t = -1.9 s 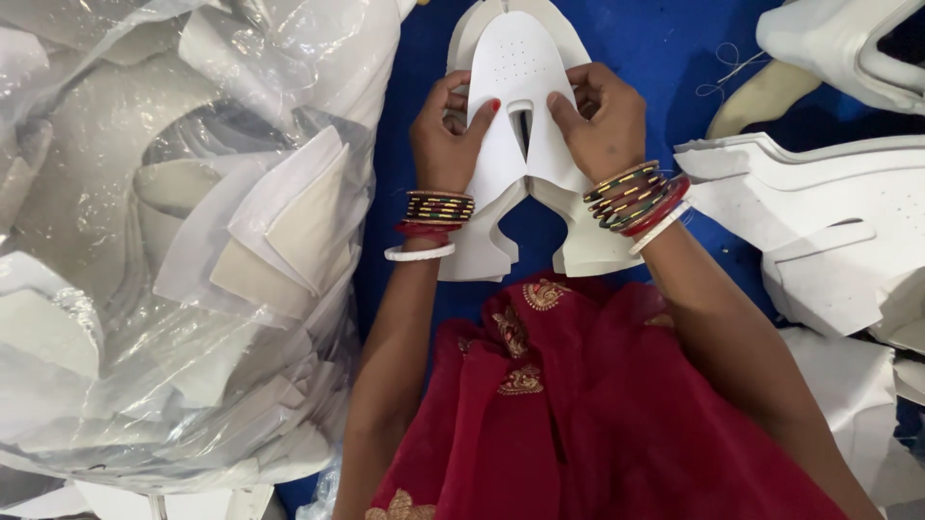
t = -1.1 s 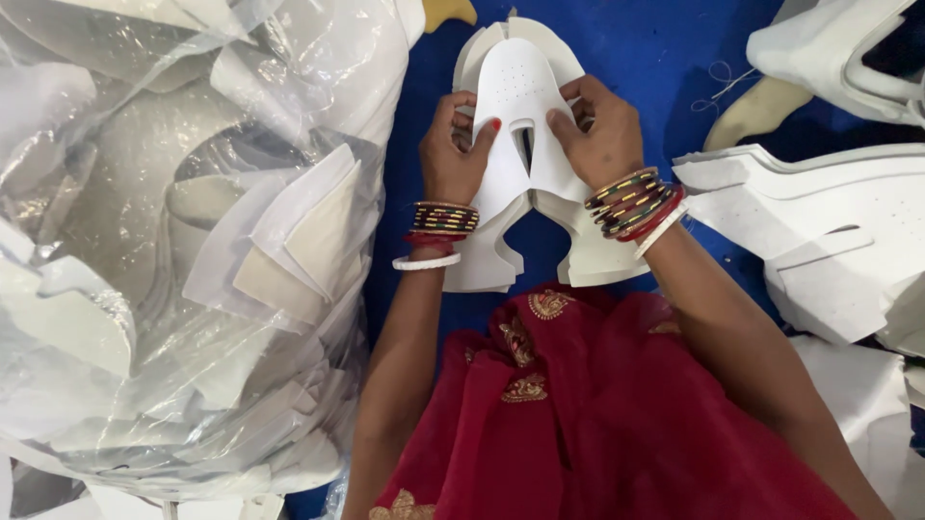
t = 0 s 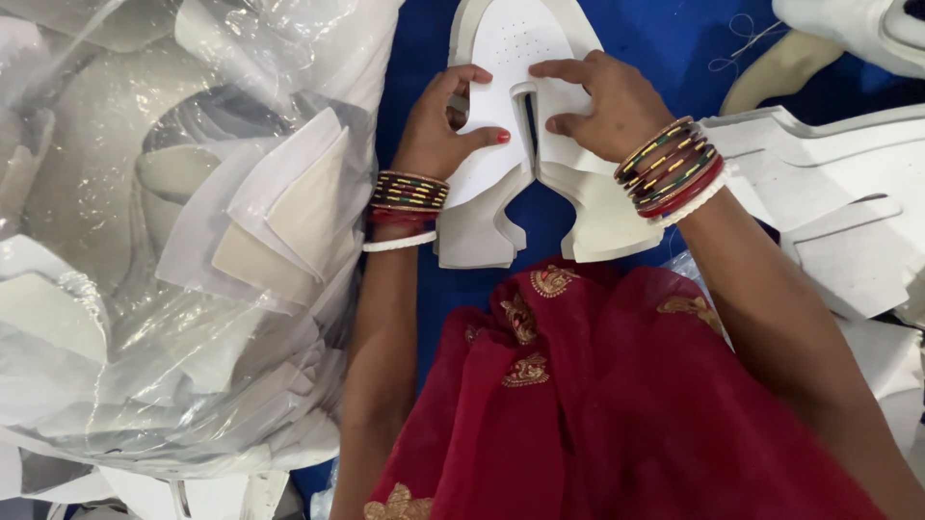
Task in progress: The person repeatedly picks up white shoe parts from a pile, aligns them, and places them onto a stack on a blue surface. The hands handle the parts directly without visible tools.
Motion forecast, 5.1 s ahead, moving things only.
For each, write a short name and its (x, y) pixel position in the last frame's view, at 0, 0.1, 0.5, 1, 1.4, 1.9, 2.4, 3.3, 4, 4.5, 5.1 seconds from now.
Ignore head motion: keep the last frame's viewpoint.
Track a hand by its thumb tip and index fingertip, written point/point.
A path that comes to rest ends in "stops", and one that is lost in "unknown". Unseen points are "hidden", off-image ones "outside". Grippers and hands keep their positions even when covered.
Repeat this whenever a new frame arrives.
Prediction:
cream notched shoe lining: hidden hidden hidden hidden hidden hidden hidden outside outside (544, 125) (533, 98)
left hand: (506, 144)/(487, 84) (504, 143)/(488, 84) (505, 140)/(492, 80) (504, 140)/(491, 76) (505, 140)/(492, 75) (472, 121)/(471, 104) (446, 115)/(444, 107) (492, 156)/(448, 77) (565, 260)/(561, 216) (475, 179)/(434, 132) (517, 133)/(494, 72)
right hand: (548, 130)/(535, 73) (547, 132)/(535, 75) (546, 120)/(542, 81) (511, 181)/(541, 104) (510, 186)/(542, 104) (498, 115)/(492, 38) (488, 132)/(489, 42) outside (887, 11)/outside (620, 162)/(646, 72) (593, 67)/(581, 51)

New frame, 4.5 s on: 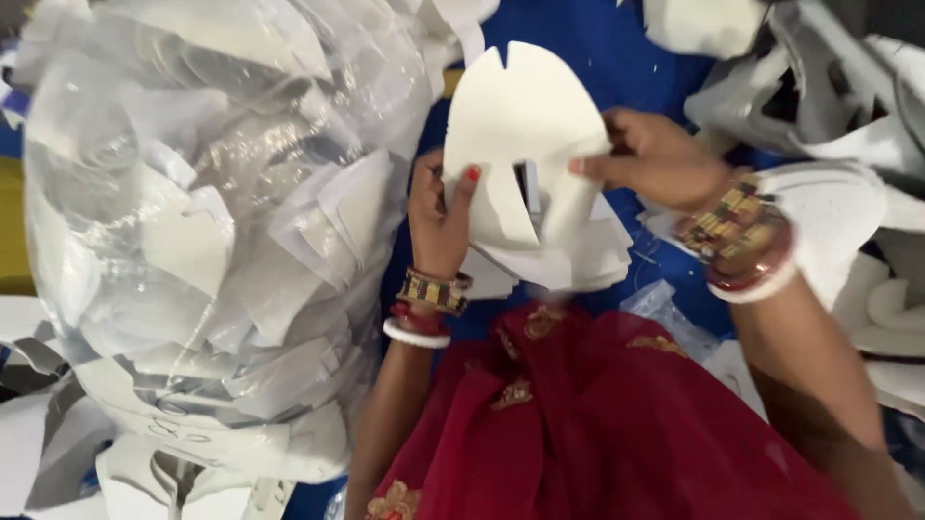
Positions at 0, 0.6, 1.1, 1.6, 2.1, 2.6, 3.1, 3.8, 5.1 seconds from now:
cream notched shoe lining: (526, 152) (524, 166) (524, 171) (531, 167) stops
left hand: (479, 173)/(453, 145) (512, 184)/(496, 141) (514, 214)/(494, 144) (493, 211)/(470, 159) (540, 205)/(522, 151) (513, 214)/(547, 160) (554, 222)/(545, 162) (547, 222)/(530, 167) (564, 208)/(571, 187)
right hand: (575, 165)/(589, 119) (563, 136)/(554, 126) (514, 182)/(497, 137) (508, 191)/(493, 135) (527, 170)/(515, 119) (564, 192)/(591, 191) (587, 208)/(577, 187) (499, 128)/(521, 98) (839, 262)/outside

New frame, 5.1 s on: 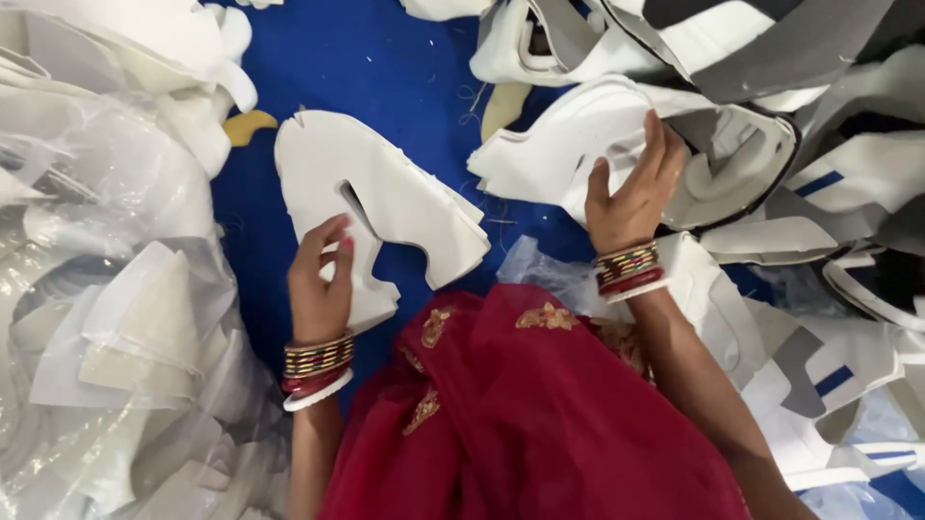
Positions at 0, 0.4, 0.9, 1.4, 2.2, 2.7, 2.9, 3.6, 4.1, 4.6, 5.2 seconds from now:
white perforated shoe vamp: (585, 149) (580, 149) (555, 151) (566, 192) (357, 365) (167, 285) (344, 245) (321, 216) (332, 202) stops
bundle of white shoe vamps: (578, 152) (571, 145) (557, 147) (587, 140) (582, 162) (539, 164) stops
left hand: (353, 240)/(350, 217) (576, 218)/(572, 189) (576, 172)/(569, 159) (528, 222)/(524, 210) (237, 408)/(279, 373) outside/(5, 281) (221, 255)/(204, 210) (301, 226)/(286, 210) (315, 218)/(293, 207) (316, 220)/(292, 210) (311, 213)/(291, 202)
right hand: (598, 164)/(652, 113) (632, 174)/(643, 132) (608, 167)/(601, 152) (652, 91)/(658, 97) (642, 121)/(645, 119) (546, 188)/(550, 135) (387, 262)/(392, 203) (334, 205)/(335, 193) (346, 185)/(352, 162) (344, 189)/(349, 165) (350, 190)/(358, 164)

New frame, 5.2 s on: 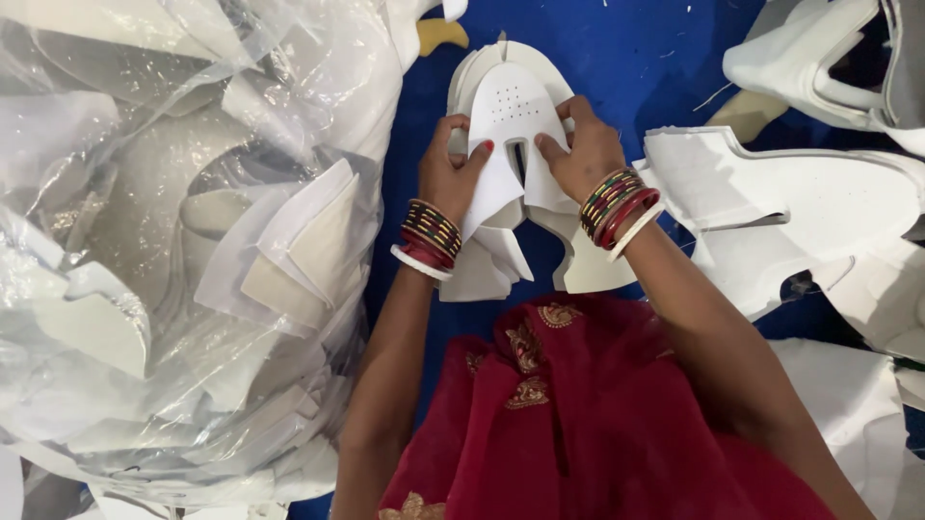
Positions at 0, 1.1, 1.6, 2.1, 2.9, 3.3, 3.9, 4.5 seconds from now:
left hand: (489, 145)/(472, 122) (498, 185)/(470, 151) (504, 189)/(475, 151) (494, 192)/(462, 151) (476, 245)/(449, 221) (504, 198)/(468, 152) (554, 141)/(544, 88) (541, 195)/(502, 93)
right hand: (538, 139)/(560, 113) (540, 177)/(551, 136) (542, 178)/(556, 142) (485, 172)/(472, 125) (476, 187)/(472, 118) (508, 157)/(490, 114) (562, 182)/(562, 120) (589, 189)/(580, 156)

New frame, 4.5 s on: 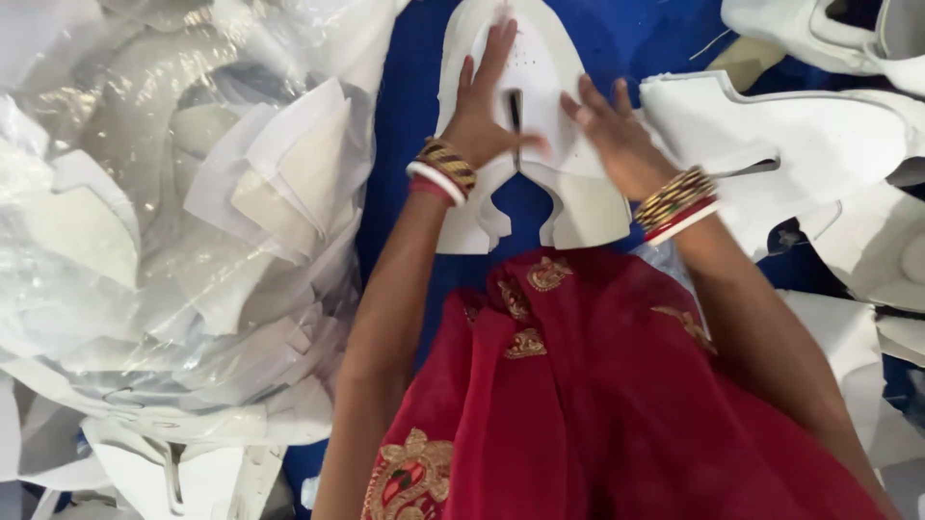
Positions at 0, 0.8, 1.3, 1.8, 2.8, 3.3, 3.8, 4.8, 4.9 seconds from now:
cream notched shoe lining: hidden outside outside outside (512, 107) (560, 75) stops
white perforated shoe vamp: hidden hidden hidden hidden (780, 156) (780, 156) (780, 156) (800, 132) (799, 136)
bundle of white shoe vamps: (766, 162) (766, 162) (766, 162) (766, 162) (766, 162) (766, 162) (766, 162) (766, 134) (766, 135)
left hand: (537, 129)/(499, 23) (419, 41)/outside (489, 122)/(505, 81) (612, 127)/(583, 19) (470, 104)/(441, 71) (549, 107)/(533, 34) (548, 64)/(541, 18) (819, 174)/(813, 143) (804, 170)/(794, 149)
right hand: (585, 128)/(577, 94) (761, 57)/(778, 2) outside unknown

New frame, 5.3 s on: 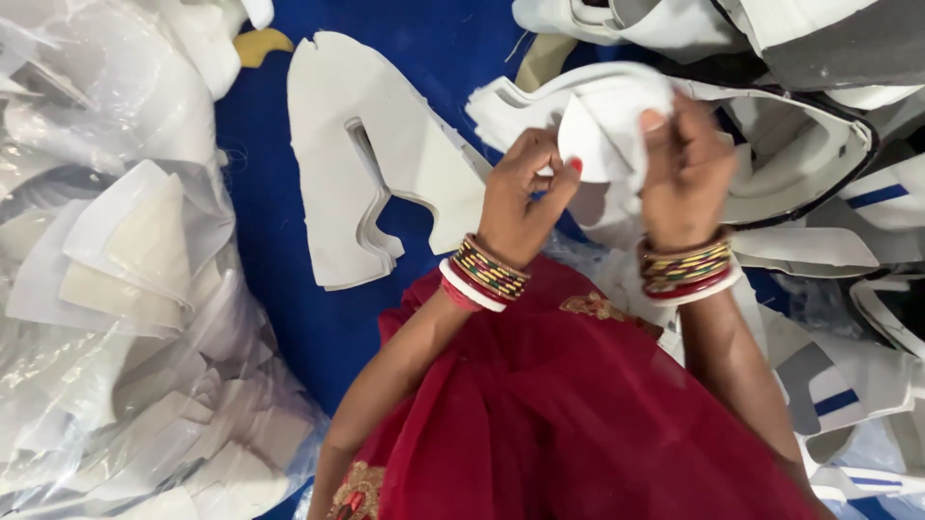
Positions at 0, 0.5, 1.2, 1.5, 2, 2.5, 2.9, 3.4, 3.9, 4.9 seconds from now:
white perforated shoe vamp: (596, 142) (535, 208) (313, 347) (335, 221) (379, 253) (379, 155) (383, 144) (384, 146) (382, 141) (373, 149)
bundle of white shoe vamps: (593, 123) (629, 142) (647, 124) (655, 120) stops
left hand: (578, 171)/(567, 175) (470, 258)/(458, 276) (229, 380)/(233, 396) (279, 289)/(280, 306) (274, 238)/(297, 232) (334, 175)/(331, 157) (347, 152)/(334, 142) (354, 152)/(335, 140) (352, 147)/(329, 132) (362, 190)/(338, 154)
right hand: (643, 117)/(644, 96) (723, 84)/(727, 65) (739, 88)/(744, 37) (532, 245)/(562, 146) (426, 239)/(408, 223) (396, 133)/(398, 115) (392, 125)/(402, 112) (392, 125)/(400, 111) (391, 123)/(402, 107) (395, 160)/(381, 129)

